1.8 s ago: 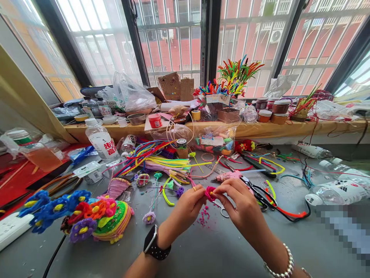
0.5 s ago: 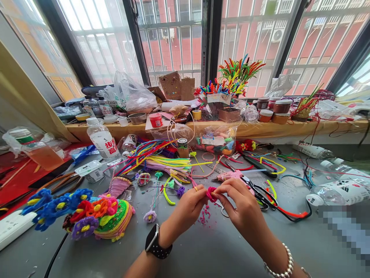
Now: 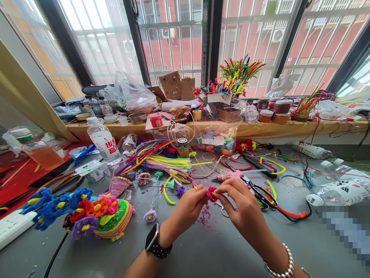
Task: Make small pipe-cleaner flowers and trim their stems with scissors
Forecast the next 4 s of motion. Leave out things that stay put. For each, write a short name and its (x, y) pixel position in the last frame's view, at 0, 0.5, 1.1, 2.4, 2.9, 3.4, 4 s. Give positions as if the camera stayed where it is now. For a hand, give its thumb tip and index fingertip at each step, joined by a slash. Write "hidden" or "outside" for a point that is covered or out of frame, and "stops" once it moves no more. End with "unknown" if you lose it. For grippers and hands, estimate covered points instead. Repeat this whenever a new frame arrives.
magenta pipe-cleaner flower: (211, 193) (211, 193) (211, 193) (207, 188) (200, 183) (168, 164) (195, 178)
left hand: (208, 196)/(211, 205) (208, 196)/(211, 206) (208, 196)/(211, 206) (207, 192)/(214, 194) (208, 193)/(213, 190) (176, 173)/(176, 170) (203, 189)/(204, 189)
right hand: (219, 194)/(215, 195) (219, 194)/(215, 195) (219, 194)/(215, 195) (227, 188)/(222, 183) (199, 207)/(202, 214) (207, 198)/(207, 205) (198, 206)/(199, 211)

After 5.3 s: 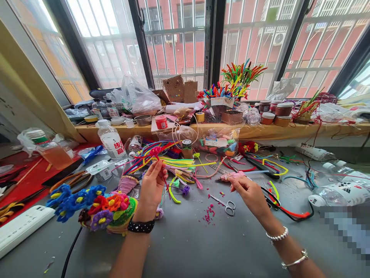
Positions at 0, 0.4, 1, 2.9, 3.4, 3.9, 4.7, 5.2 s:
magenta pipe-cleaner flower: (155, 154) (153, 157) (151, 161) (148, 158) (156, 159) (158, 158) stops
red and white lighter: (236, 158) (236, 158) (236, 158) (236, 158) (236, 158) (236, 158) (243, 158) (247, 157)
right hand: (232, 180)/(232, 190) (249, 185)/(243, 187) (264, 183)/(264, 183) (263, 195)/(265, 195) (248, 181)/(246, 183) (247, 164)/(242, 161) (241, 161)/(243, 158) (253, 161)/(252, 159)

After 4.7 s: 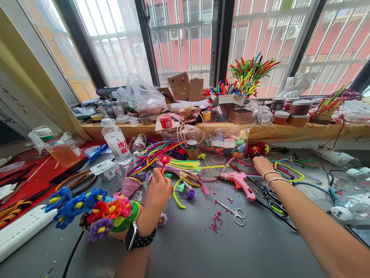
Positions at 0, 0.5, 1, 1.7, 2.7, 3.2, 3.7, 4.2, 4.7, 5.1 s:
magenta pipe-cleaner flower: (165, 160) (163, 158) (171, 157) (188, 167) (197, 178) (174, 171) (176, 174) (181, 177) (183, 177) (183, 178)
red and white lighter: (254, 160) (258, 160) (242, 180) (208, 173) (214, 176) (192, 182) (194, 192) (192, 191) stops
left hand: (164, 179)/(164, 174) (167, 172)/(166, 174) (172, 170)/(172, 174) (178, 174)/(183, 170) (193, 176)/(196, 174) (168, 169)/(170, 169) (172, 169)/(174, 170) (178, 172)/(181, 172) (181, 174)/(184, 172) (183, 174)/(184, 173)
right hand: (250, 163)/(252, 160) (265, 165)/(263, 162) (241, 191)/(240, 185) (201, 177)/(199, 177) (202, 175)/(199, 176) (193, 180)/(185, 184) (195, 177)/(190, 198) (194, 177)/(194, 200) stops

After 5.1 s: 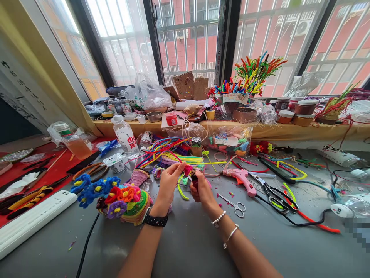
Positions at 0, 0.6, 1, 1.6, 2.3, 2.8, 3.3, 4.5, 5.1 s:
magenta pipe-cleaner flower: (188, 170) (185, 168) (186, 169) (187, 169) (183, 167) (181, 166) (184, 168) (205, 167) (197, 168)
red and white lighter: (195, 181) (195, 182) (195, 181) (195, 181) (204, 179) (206, 187) hidden (204, 202) (204, 202)
small silver scissors: (234, 206) (234, 206) (234, 206) (234, 206) (234, 206) (234, 206) (234, 206) (238, 204) (242, 205)
left hand: (187, 166)/(188, 166) (184, 164)/(186, 164) (184, 165)/(186, 164) (185, 165)/(187, 164) (179, 161)/(181, 165) (177, 161)/(177, 163) (179, 162)/(181, 162) (209, 178)/(210, 174) (205, 174)/(192, 176)
right hand: (197, 171)/(197, 190) (197, 171)/(197, 190) (198, 171)/(197, 190) (197, 172)/(197, 190) (210, 167)/(202, 187) (200, 178)/(208, 198) unknown

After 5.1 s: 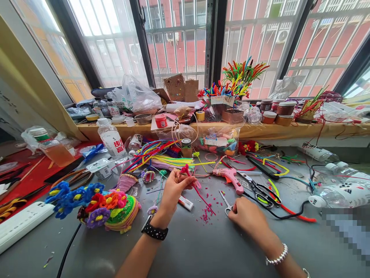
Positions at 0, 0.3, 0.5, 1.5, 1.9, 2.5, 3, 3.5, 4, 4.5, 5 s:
magenta pipe-cleaner flower: (185, 170) (186, 168) (188, 168) (191, 171) (206, 162) (198, 159) (201, 160) (196, 160) (192, 162) stops
small silver scissors: (227, 204) (230, 208) (230, 199) (214, 199) (217, 195) (208, 211) (207, 212) (208, 210) (210, 206) (211, 211) (209, 207)
left hand: (193, 176)/(181, 178) (192, 175)/(180, 175) (194, 176)/(182, 175) (198, 178)/(189, 177) (210, 189)/(210, 189) (203, 184)/(205, 183) (203, 185)/(205, 184) (202, 183)/(203, 181) (201, 183)/(203, 182) (205, 185)/(205, 185) (204, 185)/(204, 186)
right hand: (235, 212)/(235, 214) (240, 217)/(238, 219) (232, 206)/(232, 210) (205, 208)/(209, 217) (209, 203)/(210, 212) (213, 227)/(206, 235) (220, 232)/(208, 247) (217, 225)/(213, 244) (221, 220)/(213, 242) (220, 223)/(216, 243) (218, 221)/(214, 243)

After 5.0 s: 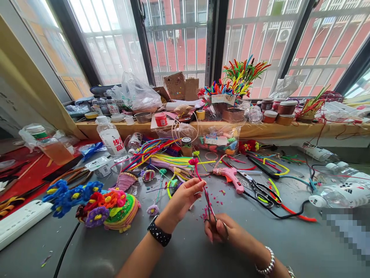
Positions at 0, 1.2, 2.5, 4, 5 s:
magenta pipe-cleaner flower: (194, 161) (189, 161) (195, 165) (196, 166) (193, 170)
left hand: (204, 184)/(204, 185) (202, 182)/(202, 183) (200, 180)/(201, 185) (201, 180)/(204, 181) (198, 178)/(201, 181)
right hand: (218, 220)/(214, 242) (211, 220)/(218, 237) (220, 220)/(207, 235) (207, 223)/(216, 239) (212, 222)/(210, 240)

